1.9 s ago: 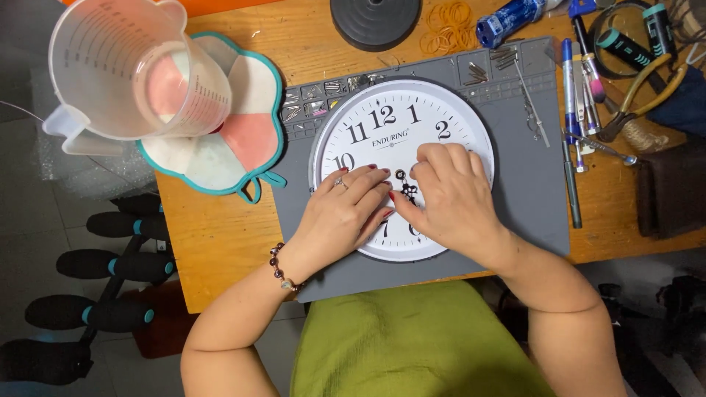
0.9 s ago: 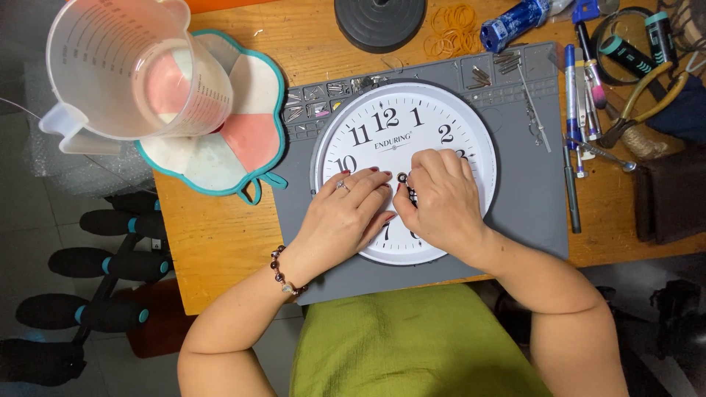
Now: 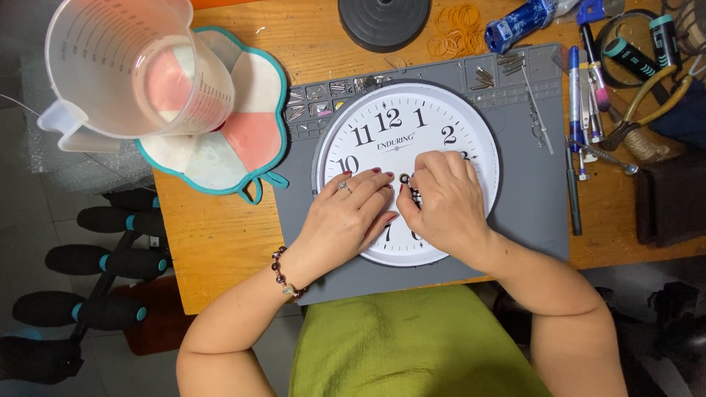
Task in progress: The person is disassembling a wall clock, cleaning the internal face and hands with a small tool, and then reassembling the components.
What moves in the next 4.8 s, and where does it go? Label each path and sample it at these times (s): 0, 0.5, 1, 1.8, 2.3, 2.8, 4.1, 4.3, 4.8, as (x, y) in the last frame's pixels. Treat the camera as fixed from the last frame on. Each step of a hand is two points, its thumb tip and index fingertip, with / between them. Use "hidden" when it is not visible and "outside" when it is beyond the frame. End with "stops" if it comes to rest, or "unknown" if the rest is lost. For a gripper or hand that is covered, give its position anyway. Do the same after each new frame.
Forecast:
ornate black clock hand: (415, 195) (414, 191) (416, 190) (414, 187) (411, 183) (407, 179) (416, 165) (417, 163) (386, 170)
left hand: (393, 212)/(390, 195) (394, 212)/(392, 191) (396, 211)/(394, 190) (395, 212)/(394, 189) (395, 211)/(393, 190) (326, 156)/(333, 118) (322, 155)/(340, 119) stops
right hand: (409, 186)/(419, 190) (405, 180)/(413, 176) (406, 180)/(413, 178) (407, 181)/(412, 177) (407, 180)/(410, 178) (404, 179)/(407, 175) (405, 176)/(411, 178) (394, 183)/(426, 183) (404, 178)/(405, 174)

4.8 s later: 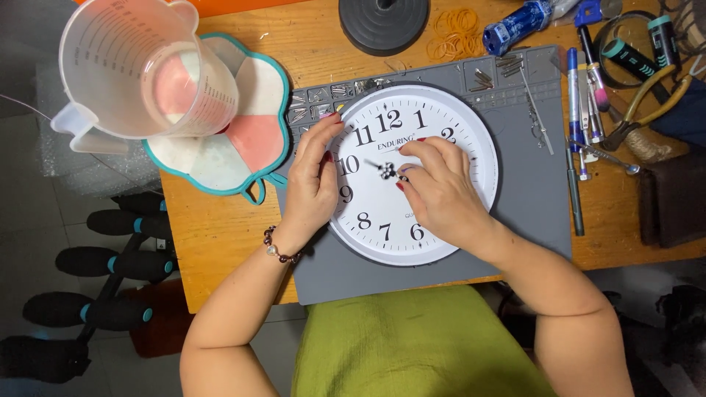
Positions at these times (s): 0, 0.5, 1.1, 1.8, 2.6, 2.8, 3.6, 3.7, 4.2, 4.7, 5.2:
ornate black clock hand: (387, 171) (389, 192) (410, 186) (410, 178) (545, 121) (537, 132) stops
left hand: (324, 156)/(343, 124) (323, 156)/(346, 126) (325, 155)/(348, 128) (327, 154)/(350, 126) (333, 161)/(355, 135) (332, 161)/(354, 134) (328, 155)/(333, 122) stops
right hand: (404, 178)/(406, 175) (394, 177)/(424, 183) (404, 178)/(415, 176) (411, 174)/(412, 174) (565, 89)/(563, 82) (634, 59)/(629, 50) (405, 183)/(412, 176) stops

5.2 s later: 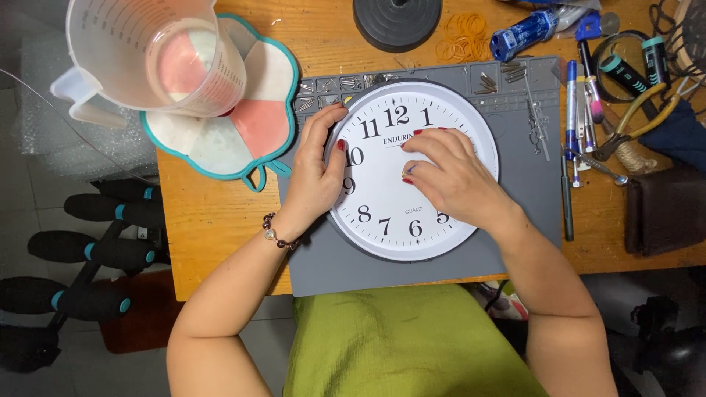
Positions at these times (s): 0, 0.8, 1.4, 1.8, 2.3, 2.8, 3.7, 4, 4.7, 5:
round white wall clock: (408, 171) (409, 171) (411, 156) (410, 148) stops
left hand: (337, 143)/(344, 110) (338, 142)/(324, 106) (356, 195)/(384, 171) (354, 200)/(383, 163) (357, 202)/(384, 166) (359, 206)/(384, 171) (360, 205)/(386, 165) (360, 207)/(384, 169) (361, 204)/(385, 166) (360, 201)/(384, 163)
right hand: (410, 172)/(411, 170) (413, 172)/(412, 175) (423, 163)/(421, 166) (414, 169)/(427, 162) (417, 157)/(420, 159) (416, 158)/(421, 151) (418, 160)/(418, 157) (423, 158)/(423, 153) (416, 154)/(422, 150) (419, 152)/(417, 150)

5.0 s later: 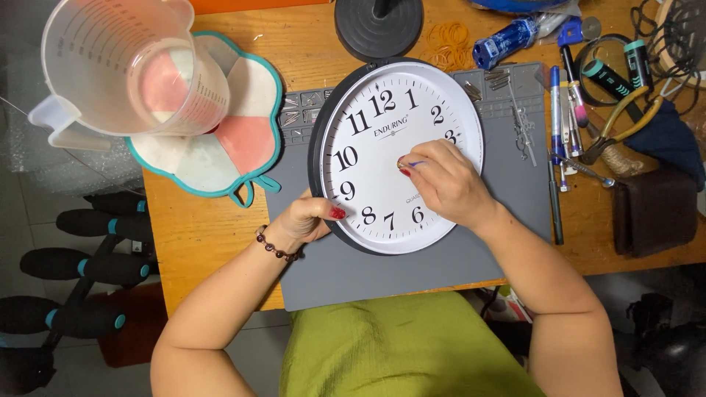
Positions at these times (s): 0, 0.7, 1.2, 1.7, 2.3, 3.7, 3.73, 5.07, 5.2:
round white wall clock: (396, 158) (397, 159) (396, 160) (396, 160) (395, 160) (397, 167) (396, 167) (403, 176) (404, 177)
left hand: (348, 217)/(371, 179) (348, 220)/(371, 182) (347, 220)/(371, 180) (347, 219)/(371, 177) (348, 220)/(373, 179) (350, 226)/(372, 189) (350, 227)/(372, 189) (353, 234)/(378, 194) (353, 232)/(379, 189)
right hand: (406, 166)/(404, 164) (410, 169)/(401, 170) (407, 166)/(404, 165) (401, 168)/(406, 167) (402, 168)/(405, 167) (407, 171)/(411, 174) (406, 171)/(411, 174) (412, 183)/(413, 189) (414, 183)/(415, 188)

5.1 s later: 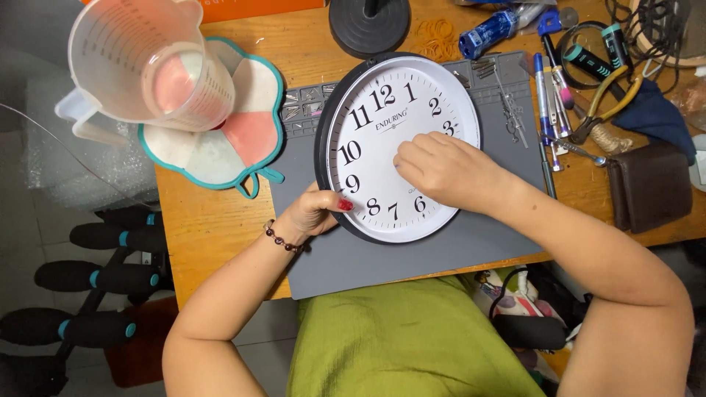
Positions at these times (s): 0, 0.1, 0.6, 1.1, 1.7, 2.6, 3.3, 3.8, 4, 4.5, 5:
left hand: (354, 208)/(376, 168) (354, 205)/(377, 163) (351, 204)/(373, 165) (348, 200)/(372, 154) (347, 198)/(372, 149) (347, 196)/(371, 153) (349, 197)/(373, 153) (347, 198)/(371, 155) stops
right hand: (408, 158)/(409, 164) (410, 157)/(411, 162) (414, 154)/(416, 155) outside/(554, 382) (520, 357)/(501, 351) (407, 149)/(406, 149) (413, 149)/(406, 150) (411, 148)/(405, 151) (406, 150)/(406, 146) stops

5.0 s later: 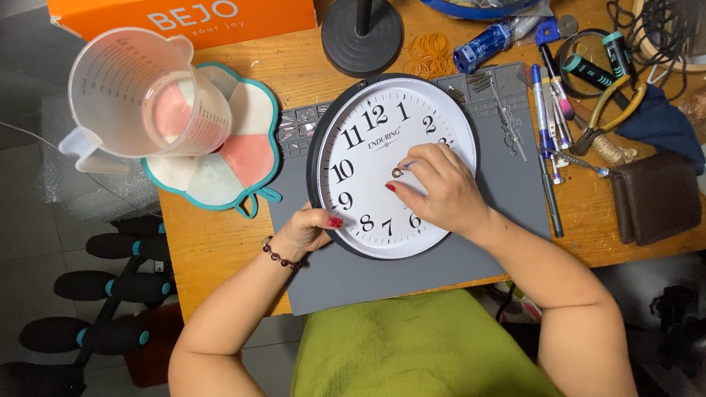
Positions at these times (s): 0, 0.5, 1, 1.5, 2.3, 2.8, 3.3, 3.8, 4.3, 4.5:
left hand: (343, 222)/(364, 184) (342, 221)/(366, 180) (342, 221)/(365, 177) (340, 220)/(362, 176) (340, 218)/(362, 174) (336, 220)/(362, 175) (333, 217)/(361, 177) (327, 219)/(352, 175) stops

